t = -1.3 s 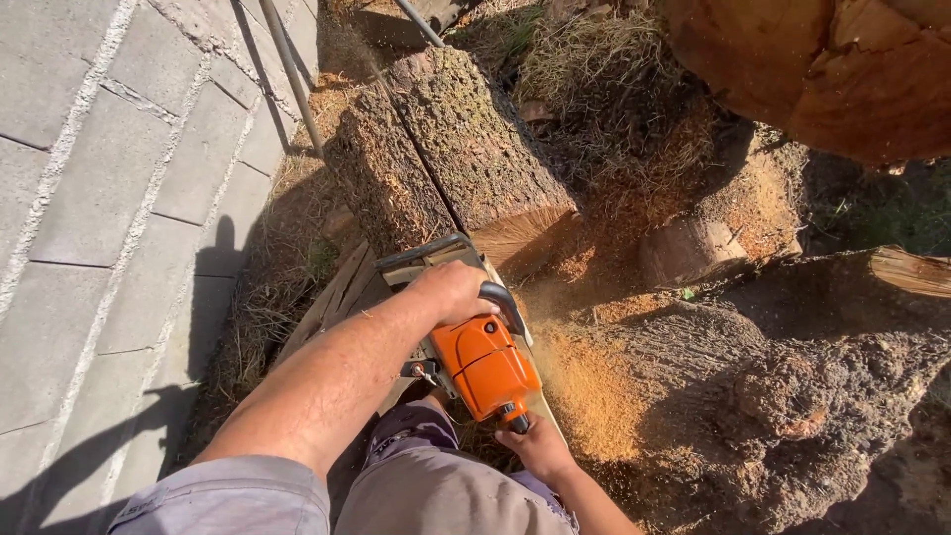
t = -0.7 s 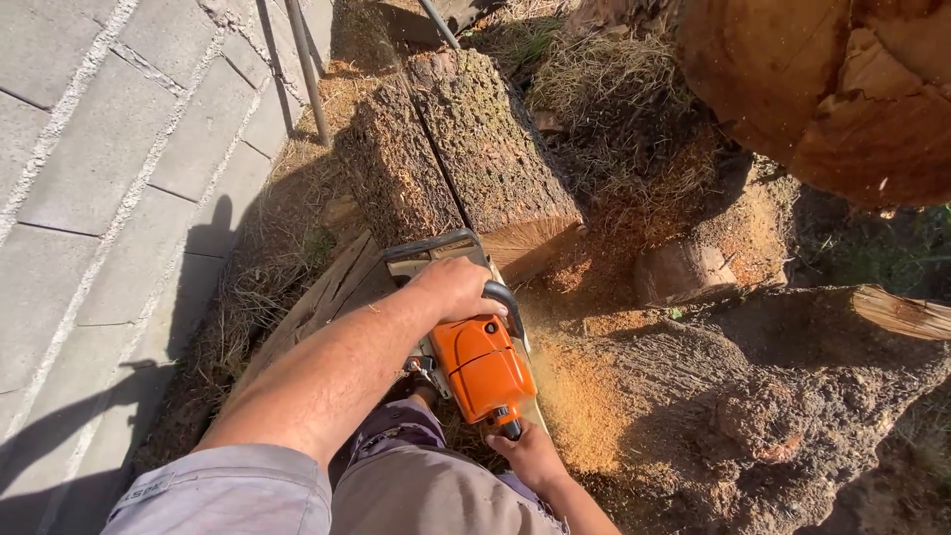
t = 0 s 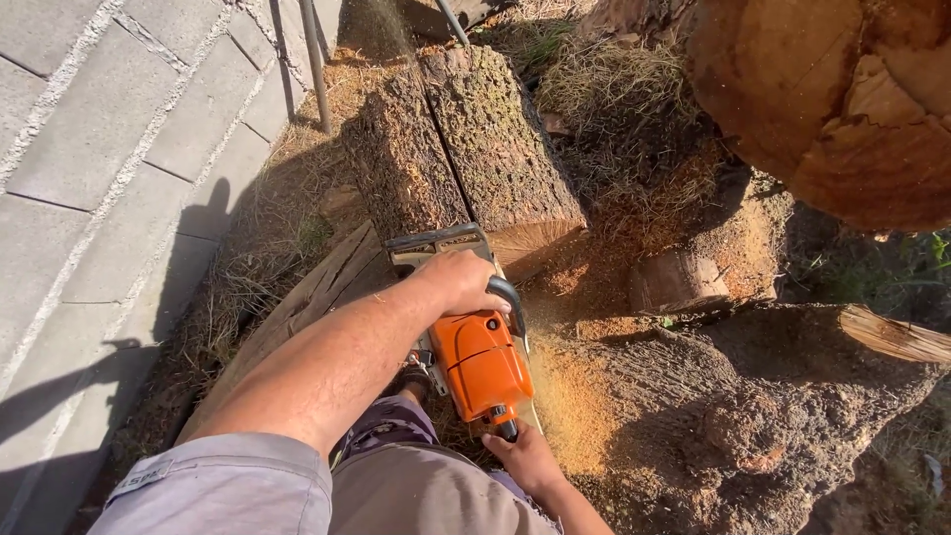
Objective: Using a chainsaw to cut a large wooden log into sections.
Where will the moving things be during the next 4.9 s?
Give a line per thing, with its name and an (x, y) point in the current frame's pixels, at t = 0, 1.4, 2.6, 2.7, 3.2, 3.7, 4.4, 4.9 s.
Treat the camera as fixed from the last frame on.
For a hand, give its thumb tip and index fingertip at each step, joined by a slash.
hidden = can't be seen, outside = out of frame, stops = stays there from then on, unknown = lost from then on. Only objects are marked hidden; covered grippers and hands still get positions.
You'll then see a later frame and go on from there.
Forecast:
orange and white chainsaw: (475, 346) (477, 344) (517, 368) (517, 367) (510, 370) (516, 369) (504, 367) (498, 371)
left hand: (509, 312)/(492, 295) (508, 309)/(497, 288) (548, 337)/(511, 333) (549, 341)/(513, 336) (545, 349)/(510, 342) (547, 346)/(510, 338) (544, 346)/(512, 337) (537, 349)/(511, 341)
right hand: (483, 437)/(482, 422) (483, 437)/(490, 417) (516, 431)/(518, 424) (518, 432)/(518, 422) (510, 430)/(511, 420) (518, 427)/(518, 419) (498, 423)/(500, 417) (494, 424)/(497, 417)

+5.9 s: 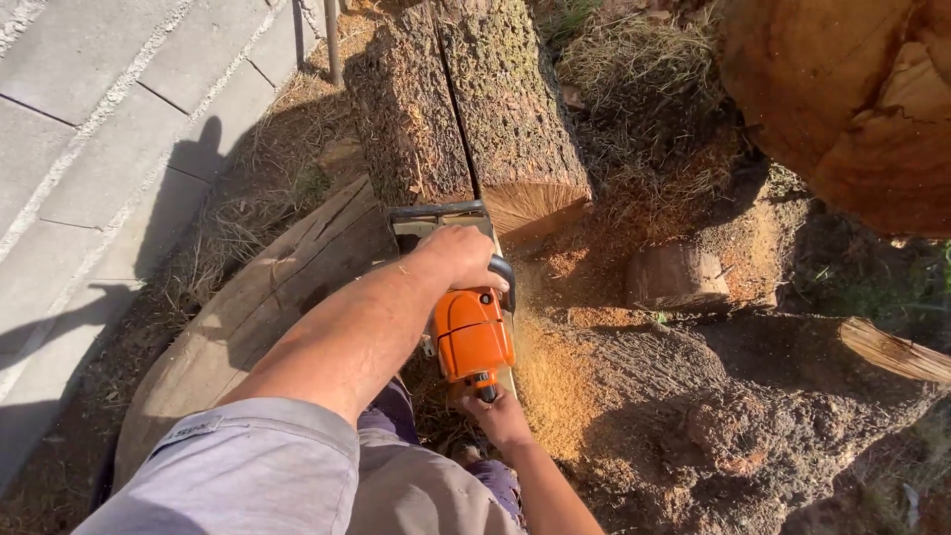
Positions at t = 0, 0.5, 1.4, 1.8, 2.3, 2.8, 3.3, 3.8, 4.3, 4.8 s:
orange and white chainsaw: (470, 321) (466, 320) (460, 310) (462, 308) (461, 304) (460, 302) (462, 307) (481, 337) stops
left hand: (507, 296)/(484, 276) (506, 288)/(480, 265) (500, 273)/(474, 251) (499, 272)/(473, 248) (499, 269)/(475, 242) (497, 268)/(475, 240) (502, 272)/(483, 248) (523, 311)/(496, 302) (519, 321)/(499, 307) (515, 313)/(496, 302)
right hand: (464, 404)/(468, 396) (460, 405)/(465, 392) (456, 402)/(465, 382) (457, 399)/(463, 386) (456, 397)/(466, 383) (459, 396)/(469, 384) (457, 399)/(469, 376) (478, 408)/(481, 397) (479, 398)/(480, 384) (478, 396)/(481, 385)

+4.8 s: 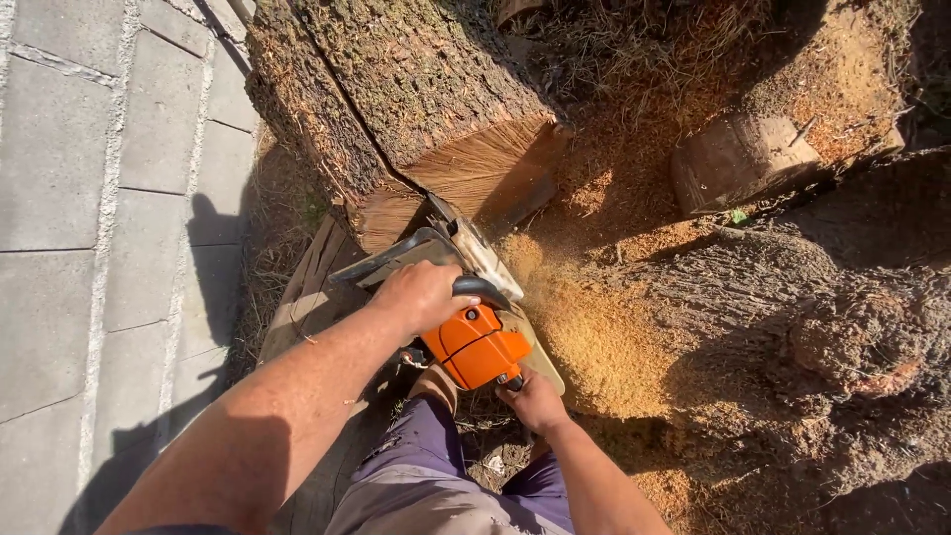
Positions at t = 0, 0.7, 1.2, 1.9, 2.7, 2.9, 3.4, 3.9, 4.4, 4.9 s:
orange and white chainsaw: (470, 331) (468, 332) (452, 327) (441, 331) (431, 327) (426, 325) (412, 327) (406, 317) stops
left hand: (475, 304)/(456, 295) (473, 306)/(457, 297) (450, 295)/(440, 286) (441, 292)/(434, 280) (429, 288)/(420, 275) (425, 287)/(417, 274) (419, 281)/(408, 260) (408, 270)/(395, 252) (410, 268)/(395, 249) (412, 266)/(389, 246)
right hand: (496, 390)/(501, 374) (494, 391)/(499, 379) (481, 399)/(499, 364) (469, 404)/(484, 381) (461, 411)/(474, 396) (457, 415)/(466, 399) (437, 412)/(477, 377) (435, 411)/(475, 374) (436, 411)/(473, 382) (442, 411)/(471, 416)

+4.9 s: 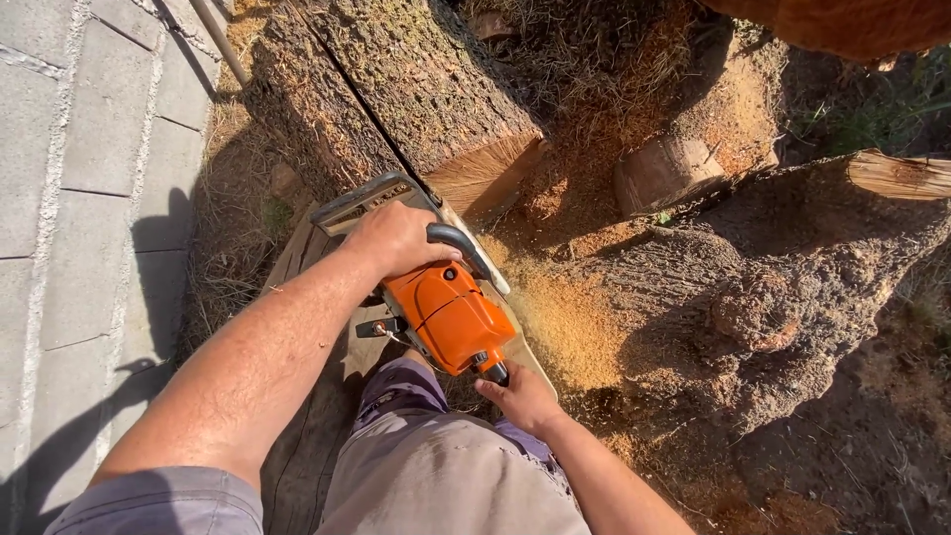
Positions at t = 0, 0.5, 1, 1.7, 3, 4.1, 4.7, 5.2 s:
orange and white chainsaw: (446, 299) (444, 299) (444, 299) (454, 302) (482, 322) (481, 320) stops
left hand: (464, 259)/(434, 243) (462, 256)/(431, 243) (462, 256)/(431, 242) (470, 268)/(450, 255) (493, 297)/(477, 293) (490, 291)/(479, 289) (493, 299)/(482, 297) (485, 288)/(475, 287)
right hand: (476, 381)/(495, 385) (472, 384)/(490, 390) (474, 383)/(491, 388) (482, 382)/(495, 354) (495, 368)/(494, 356) stops

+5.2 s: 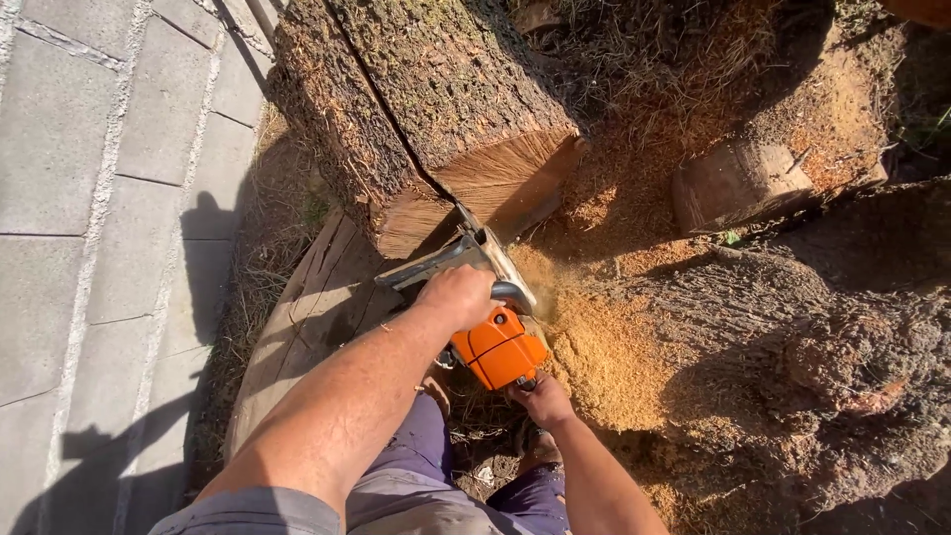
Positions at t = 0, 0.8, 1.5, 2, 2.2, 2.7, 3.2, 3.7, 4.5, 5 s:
orange and white chainsaw: (492, 334) (481, 334) (476, 333) (475, 330) (475, 331) (472, 330) (466, 325) (460, 323) (454, 320) (450, 319)
left hand: (496, 303)/(487, 300) (476, 295)/(471, 292) (477, 292)/(466, 287) (481, 292)/(465, 284) (486, 292)/(471, 281) (491, 298)/(470, 267) (488, 286)/(453, 256) (483, 282)/(450, 247) (477, 280)/(443, 243) (473, 277)/(440, 239)
right hand: (506, 392)/(512, 383) (501, 404)/(509, 388) (493, 405)/(500, 394) (497, 409)/(500, 390) (496, 409)/(504, 401) (492, 413)/(501, 390) (482, 415)/(497, 409) (481, 416)/(497, 412) (477, 421)/(495, 419) (474, 424)/(492, 421)

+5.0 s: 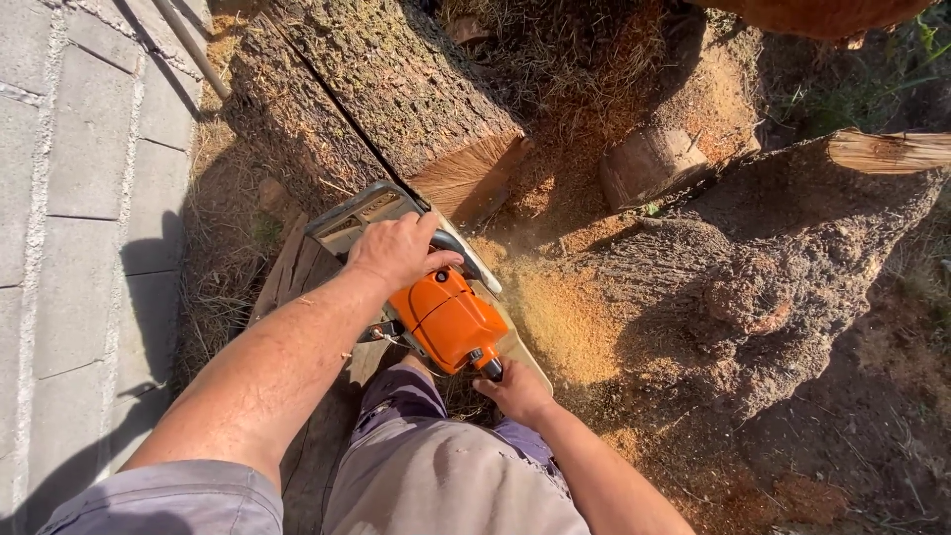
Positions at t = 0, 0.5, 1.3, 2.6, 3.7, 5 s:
orange and white chainsaw: (443, 302) (460, 307) (476, 318) (479, 317) (469, 316) (445, 311)
left hand: (461, 263)/(426, 235) (478, 272)/(449, 255) (495, 290)/(473, 276) (495, 296)/(479, 284) (485, 290)/(463, 270) (461, 285)/(440, 263)
right hand: (474, 386)/(487, 383) (481, 375)/(494, 371) (493, 363)/(498, 356) (492, 361)/(495, 352) (488, 370)/(491, 365) (475, 383)/(475, 376)

